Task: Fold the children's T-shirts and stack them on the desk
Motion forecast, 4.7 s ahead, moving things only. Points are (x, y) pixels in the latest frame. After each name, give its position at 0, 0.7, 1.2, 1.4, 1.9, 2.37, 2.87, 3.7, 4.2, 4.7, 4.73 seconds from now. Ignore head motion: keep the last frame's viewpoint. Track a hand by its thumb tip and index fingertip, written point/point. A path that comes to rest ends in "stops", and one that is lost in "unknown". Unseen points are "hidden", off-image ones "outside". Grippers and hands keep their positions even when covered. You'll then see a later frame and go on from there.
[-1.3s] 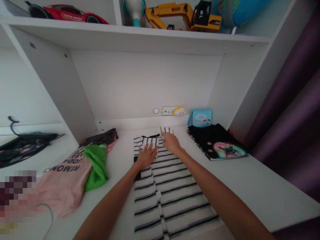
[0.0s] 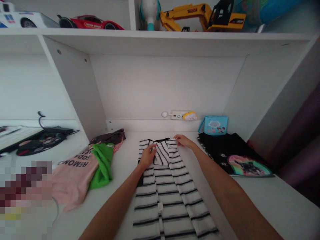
black-and-white striped T-shirt: (167, 185) (167, 183) (165, 191) (165, 190) (163, 191) (163, 187) (163, 185) (164, 178) (165, 178) (166, 182) (166, 183)
left hand: (155, 149)/(157, 146) (157, 150)/(156, 144) (157, 150)/(154, 143) (158, 150)/(158, 147) (158, 150)/(156, 146) (174, 156)/(172, 146) (155, 144)/(154, 140) (148, 138)/(148, 135) (150, 136)/(148, 133) (159, 151)/(157, 140) (158, 154)/(157, 142)
right hand: (178, 140)/(174, 140) (178, 139)/(177, 138) outside/(196, 230) outside/(194, 229) outside/(191, 239) (188, 239)/(179, 209) (192, 192)/(183, 179) (173, 138)/(171, 133) (173, 137)/(173, 132) (167, 151)/(167, 143) (169, 155)/(168, 147)

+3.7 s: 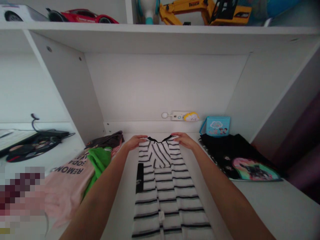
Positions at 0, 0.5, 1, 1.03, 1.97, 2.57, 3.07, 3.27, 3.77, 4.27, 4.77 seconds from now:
black-and-white striped T-shirt: (165, 183) (166, 183) (168, 189) (168, 190) outside (168, 176) (168, 178) (168, 154) (172, 182) (173, 170) (171, 181)
left hand: (147, 141)/(148, 138) (150, 138)/(148, 136) (160, 154)/(157, 142) (159, 159)/(158, 145) outside (145, 157)/(145, 155) (146, 157)/(145, 155) (146, 138)/(146, 135) (142, 181)/(150, 174) (169, 197)/(175, 199) (148, 165)/(148, 155)
right hand: (174, 140)/(171, 135) (174, 139)/(174, 134) (168, 154)/(167, 146) (170, 160)/(169, 150) outside (182, 156)/(182, 157) (181, 156)/(183, 154) (189, 138)/(189, 132) (204, 196)/(192, 186) (197, 187)/(191, 182) (168, 203)/(160, 184)

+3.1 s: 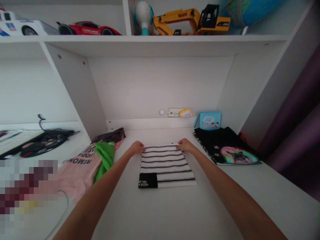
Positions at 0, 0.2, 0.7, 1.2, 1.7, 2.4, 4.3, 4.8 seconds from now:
black-and-white striped T-shirt: (165, 165) (163, 144) (166, 165) (168, 159) (168, 168) (167, 164) (218, 135) (225, 142)
left hand: (146, 148)/(144, 148) (145, 131)/(145, 129) (142, 166)/(150, 161) (165, 178)/(170, 179) (148, 154)/(148, 146) (166, 161)/(158, 147) (197, 137)/(195, 126) unknown
right hand: (177, 147)/(178, 146) (182, 131)/(183, 126) (191, 173)/(183, 167) (189, 169)/(184, 167) (164, 178)/(158, 167) (169, 151)/(176, 143) (232, 133)/(227, 131) (235, 141)/(236, 134)

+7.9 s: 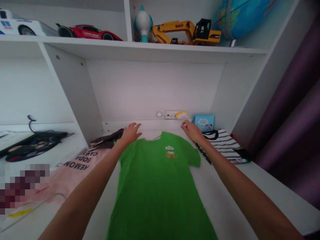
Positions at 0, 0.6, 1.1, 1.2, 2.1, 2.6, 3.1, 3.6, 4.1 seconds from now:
left hand: (141, 133)/(141, 125) (150, 153)/(146, 144) (136, 231)/(147, 224) (130, 219)/(142, 210) outside (120, 146)/(118, 142) (123, 147)/(123, 147) (116, 142)/(113, 144) (116, 146)/(117, 142)
right hand: (182, 127)/(183, 126) (187, 138)/(185, 134) (202, 212)/(195, 211) (202, 206)/(193, 205) (211, 232)/(208, 232) (192, 144)/(188, 143) (191, 144)/(189, 143) (194, 139)/(190, 136) (173, 149)/(172, 144)

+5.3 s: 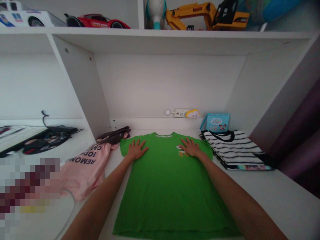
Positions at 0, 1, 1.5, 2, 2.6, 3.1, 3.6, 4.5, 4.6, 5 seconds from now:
green T-shirt with beer mug print: (169, 180) (172, 183) (173, 186) (178, 197) (180, 173) (180, 137) (190, 163) (177, 193) (178, 193) (174, 187)
left hand: (149, 147)/(145, 140) outside/(139, 221) outside/(135, 237) outside/(145, 238) (188, 216)/(182, 187) (132, 158)/(130, 173) (126, 93)/(131, 95) outside/(132, 232) (124, 238)/(138, 214) (159, 156)/(153, 146)
right hand: (179, 145)/(182, 138) outside/(222, 215) outside/(230, 223) outside/(139, 222) (164, 111)/(153, 99) (251, 42)/(236, 28) (230, 76)/(227, 76) unknown

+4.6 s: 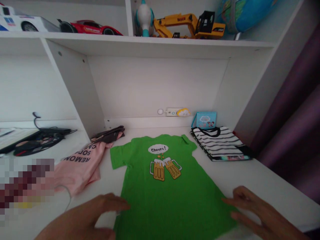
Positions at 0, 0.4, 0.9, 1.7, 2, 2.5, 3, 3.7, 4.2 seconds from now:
green T-shirt with beer mug print: (165, 182) (165, 181) (161, 180) (162, 180) (163, 178) (164, 177) (164, 176) (175, 178) (174, 175)
left hand: (116, 221)/(129, 202) (151, 153)/(146, 145) unknown
right hand: (227, 202)/(218, 194) (173, 156)/(174, 149) (186, 140)/(190, 142) (171, 152)/(174, 143) (168, 149)/(171, 141) (149, 174)/(146, 164) (125, 220)/(119, 212) unknown

